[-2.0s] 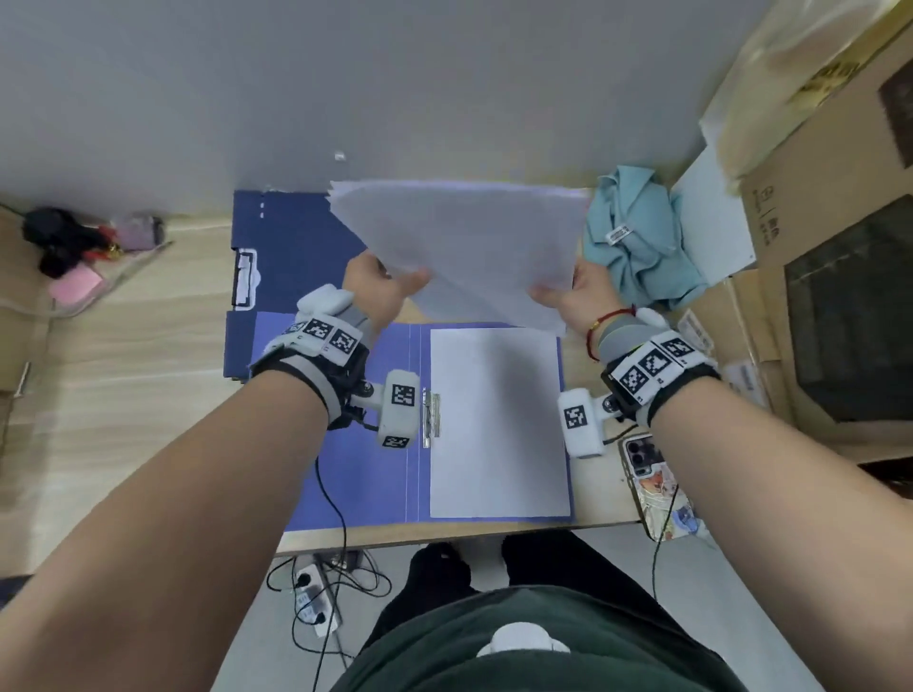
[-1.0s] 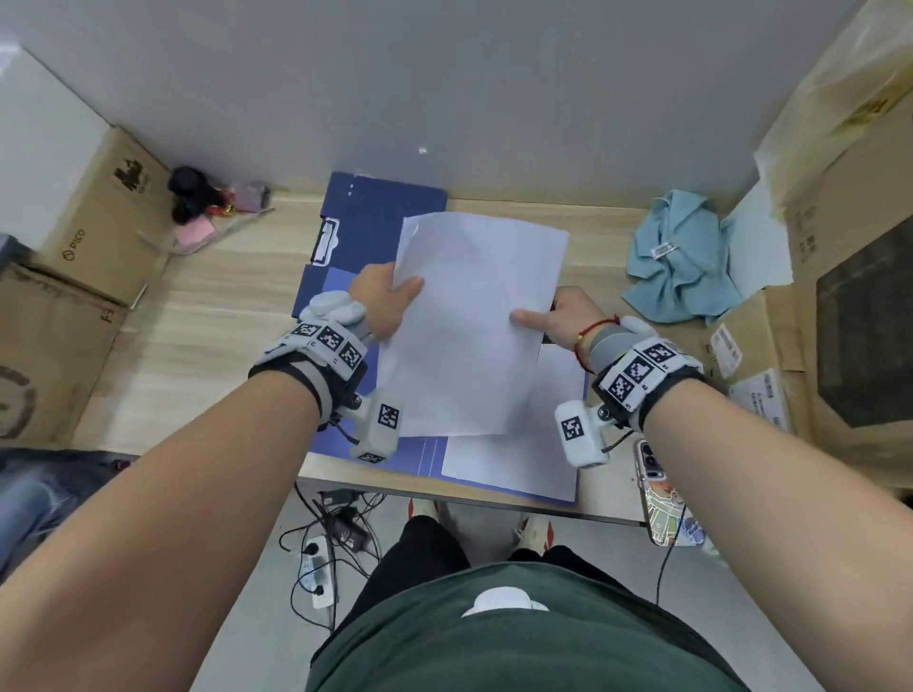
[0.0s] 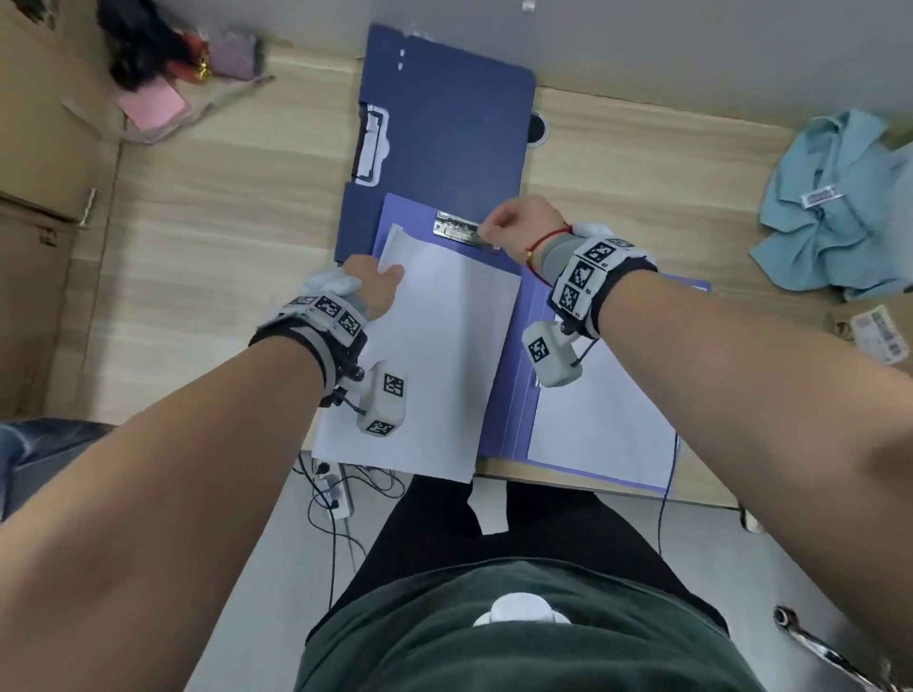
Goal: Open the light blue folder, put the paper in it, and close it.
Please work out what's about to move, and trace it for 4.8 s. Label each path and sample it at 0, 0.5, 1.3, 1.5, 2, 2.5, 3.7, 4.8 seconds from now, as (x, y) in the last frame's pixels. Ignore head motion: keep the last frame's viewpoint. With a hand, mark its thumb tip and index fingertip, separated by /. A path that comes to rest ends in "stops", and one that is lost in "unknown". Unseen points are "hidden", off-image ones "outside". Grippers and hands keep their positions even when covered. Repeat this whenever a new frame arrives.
sheaf of white paper: (431, 357) (434, 348) (439, 353) (440, 352) (435, 350) (440, 348) (451, 337) (440, 340)
light blue folder: (511, 374) (511, 374) (511, 374) (511, 374) (511, 374) (511, 374) (511, 374) (532, 371)
left hand: (395, 266)/(381, 294) (407, 263)/(382, 269) (408, 276)/(395, 289) (400, 271)/(390, 284) (411, 267)/(383, 283) (414, 266)/(385, 283) (420, 258)/(396, 268) (396, 317)/(367, 333)
right hand: (483, 228)/(486, 230) (431, 214)/(443, 217) (432, 235)/(445, 232) (434, 223)/(448, 227) (514, 246)/(507, 234) (518, 243)/(505, 232) (453, 219)/(463, 221) (445, 223)/(464, 228)

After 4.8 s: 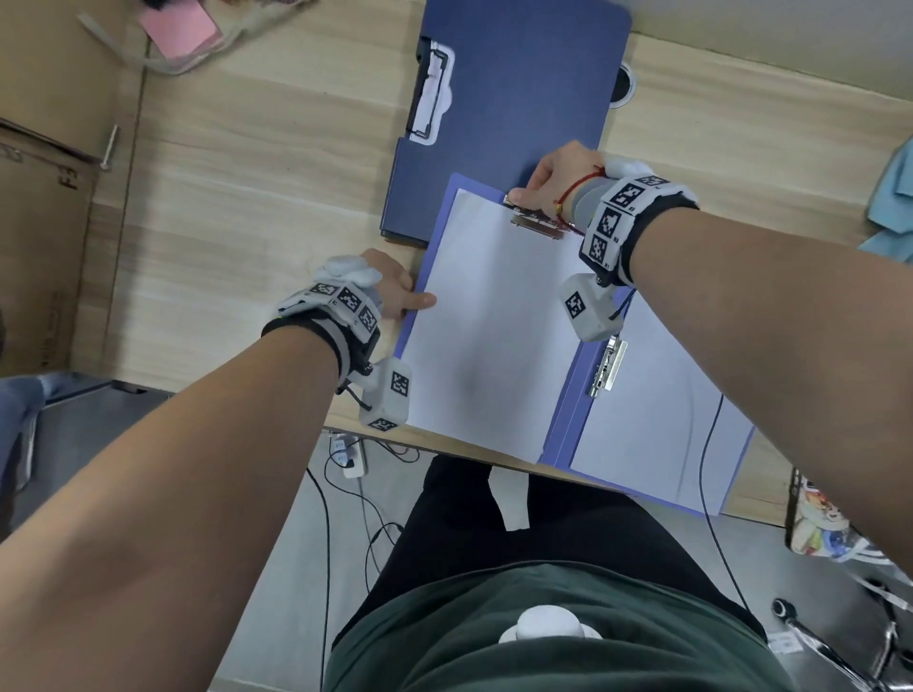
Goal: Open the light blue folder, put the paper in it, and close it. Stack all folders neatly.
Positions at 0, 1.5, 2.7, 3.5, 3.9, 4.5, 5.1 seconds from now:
light blue folder: (582, 365) (720, 389) (553, 86) (515, 111) (513, 148) outside (571, 103)
stack of folders with dark blue clipboard cover: (511, 107) (511, 107) hidden hidden hidden outside outside
left hand: (442, 297)/(409, 310) (673, 347)/(605, 322) (464, 87)/(424, 53) (486, 96)/(420, 126) (488, 110)/(461, 153) (509, 48)/outside (495, 133)/(474, 73)
right hand: (508, 194)/(528, 200) (812, 371)/(802, 361) (610, 126)/(614, 118) (547, 128)/(583, 147) (553, 148)/(577, 171) (640, 92)/(677, 29) (610, 143)/(647, 93)

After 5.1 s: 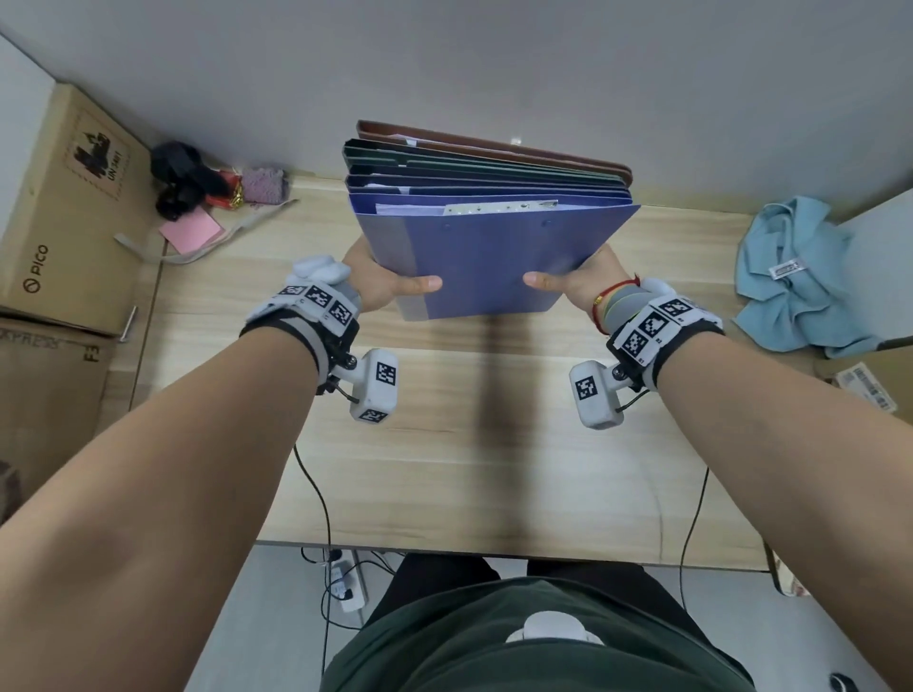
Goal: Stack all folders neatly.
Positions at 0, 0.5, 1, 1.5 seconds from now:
light blue folder: (485, 260) (447, 271) (417, 281) (417, 259)
left hand: (438, 281)/(417, 243) (410, 266)/(385, 268) (390, 254)/(339, 275) (389, 244)/(337, 256)
right hand: (521, 276)/(541, 240) (483, 284)/(506, 260) (444, 279)/(482, 279) (451, 262)/(506, 252)

